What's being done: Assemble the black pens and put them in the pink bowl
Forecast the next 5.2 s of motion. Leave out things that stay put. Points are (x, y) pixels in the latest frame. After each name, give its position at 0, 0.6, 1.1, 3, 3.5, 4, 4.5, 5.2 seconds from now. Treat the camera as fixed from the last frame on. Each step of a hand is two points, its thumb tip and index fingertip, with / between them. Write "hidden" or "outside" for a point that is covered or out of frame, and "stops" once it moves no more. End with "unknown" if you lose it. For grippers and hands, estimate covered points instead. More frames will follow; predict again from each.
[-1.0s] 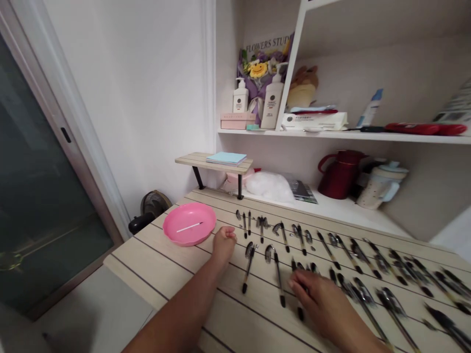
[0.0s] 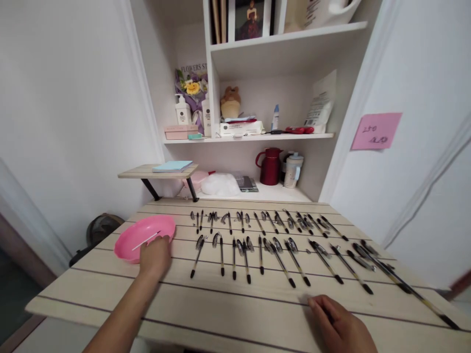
black pen barrel: (428, 304) (428, 304) (426, 297) (336, 292) (335, 286) (335, 285) (336, 285) (338, 281)
small silver pen tip cone: hidden hidden hidden (390, 256) (344, 250) (345, 260) (346, 263) (348, 259)
left hand: (166, 248)/(168, 245) (280, 295)/(287, 279) (352, 332)/(360, 327) (341, 273)/(346, 276) (343, 272)/(345, 275) (344, 273)/(347, 277) (346, 277)/(349, 278) (347, 273)/(350, 276)
right hand: (311, 305)/(311, 316) (330, 299)/(332, 317) (433, 304)/(442, 310) (382, 255)/(387, 261) (348, 245)/(344, 249) (345, 251)/(344, 257) (348, 256)/(342, 261) (352, 257)/(338, 254)

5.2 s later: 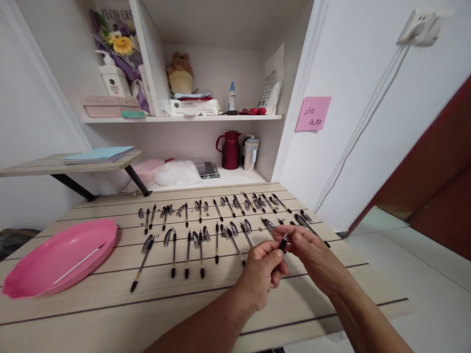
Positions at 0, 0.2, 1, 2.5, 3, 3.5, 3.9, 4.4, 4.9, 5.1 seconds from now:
clear and black pen cap: (305, 216) (305, 216) (305, 216) hidden hidden (288, 213) (288, 215) (280, 230) stops
right hand: (289, 234)/(279, 233) (288, 240)/(285, 238) (288, 240)/(279, 233) (298, 213)/(293, 215) unknown

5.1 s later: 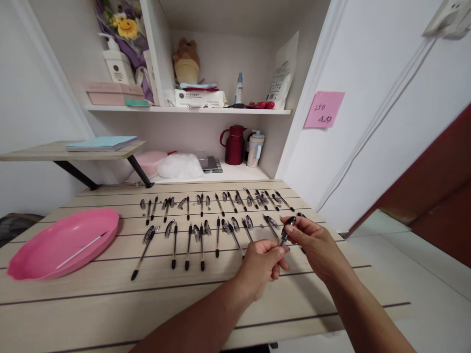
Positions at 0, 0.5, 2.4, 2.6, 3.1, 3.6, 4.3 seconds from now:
black pen barrel: (276, 257) (272, 251) hidden hidden (79, 248) stops
black pen barrel: (319, 235) (319, 235) (319, 235) (315, 232) (298, 238) (278, 268) (284, 273)
clear and black pen cap: (288, 227) (285, 228) hidden hidden (102, 229) stops
right hand: (286, 226)/(283, 220) (284, 228)/(281, 224) (327, 239)/(328, 241) (321, 235)/(324, 240) (301, 247)/(299, 249) (323, 233)/(311, 226) (316, 235)/(315, 237)

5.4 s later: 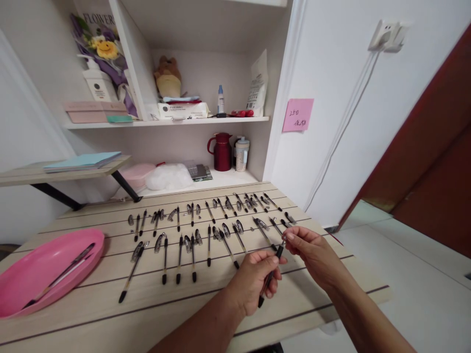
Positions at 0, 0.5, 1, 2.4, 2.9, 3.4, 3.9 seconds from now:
black pen barrel: (271, 275) (271, 276) (272, 277) (271, 264) (266, 257) stops
clear and black pen cap: (290, 218) (290, 218) (290, 218) (290, 218) (290, 218) (286, 218) (279, 220)
small silver pen tip cone: (284, 238) (283, 244) (284, 246) (281, 244) (275, 235) stops
left hand: (278, 257)/(284, 263) (279, 259)/(284, 264) (281, 260)/(284, 267) (278, 258)/(284, 269) (272, 253)/(277, 253) stops
right hand: (287, 234)/(285, 238) (284, 240)/(283, 244) (285, 242)/(285, 247) (282, 243)/(278, 244) (292, 211)/(291, 216) unknown

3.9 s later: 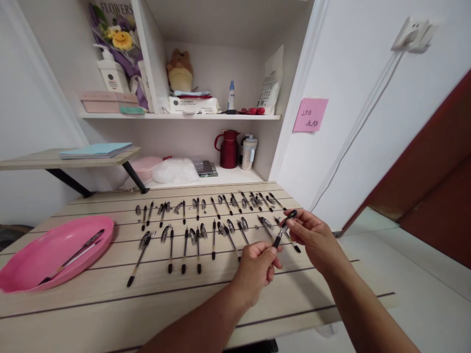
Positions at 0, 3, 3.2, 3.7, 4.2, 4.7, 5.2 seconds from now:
black pen barrel: (272, 251) (58, 266) (76, 255) stops
black pen barrel: (291, 241) (291, 241) (291, 241) (291, 241) (281, 247) (243, 259) (246, 256)
clear and black pen cap: (288, 218) hidden (97, 235) stops
left hand: (277, 249)/(283, 251) (113, 226)/(117, 220) (178, 236)/(184, 232) (275, 297)/(284, 291) (263, 258)/(262, 247) (242, 241)/(249, 243) (249, 244)/(257, 244)
right hand: (287, 220)/(286, 215) (309, 252)/(309, 255) (302, 243)/(303, 247) (293, 222)/(294, 225) (273, 232)/(280, 242) (279, 217)/(275, 219) (275, 215)/(274, 216)

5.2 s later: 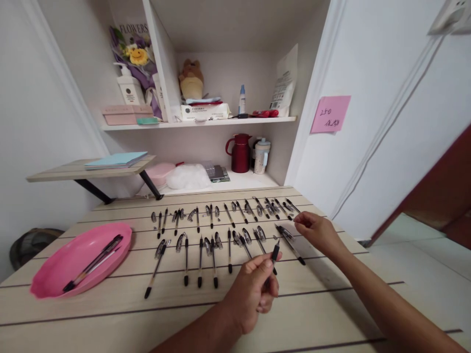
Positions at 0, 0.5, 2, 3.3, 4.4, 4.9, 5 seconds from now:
small silver pen tip cone: (295, 222) (284, 240) (283, 246) stops
right hand: (296, 225)/(295, 226) (290, 233)/(288, 234) (283, 248)/(281, 247) (283, 244)/(279, 246) (285, 245)/(277, 243) (281, 248)/(282, 250) (286, 242)/(277, 245)

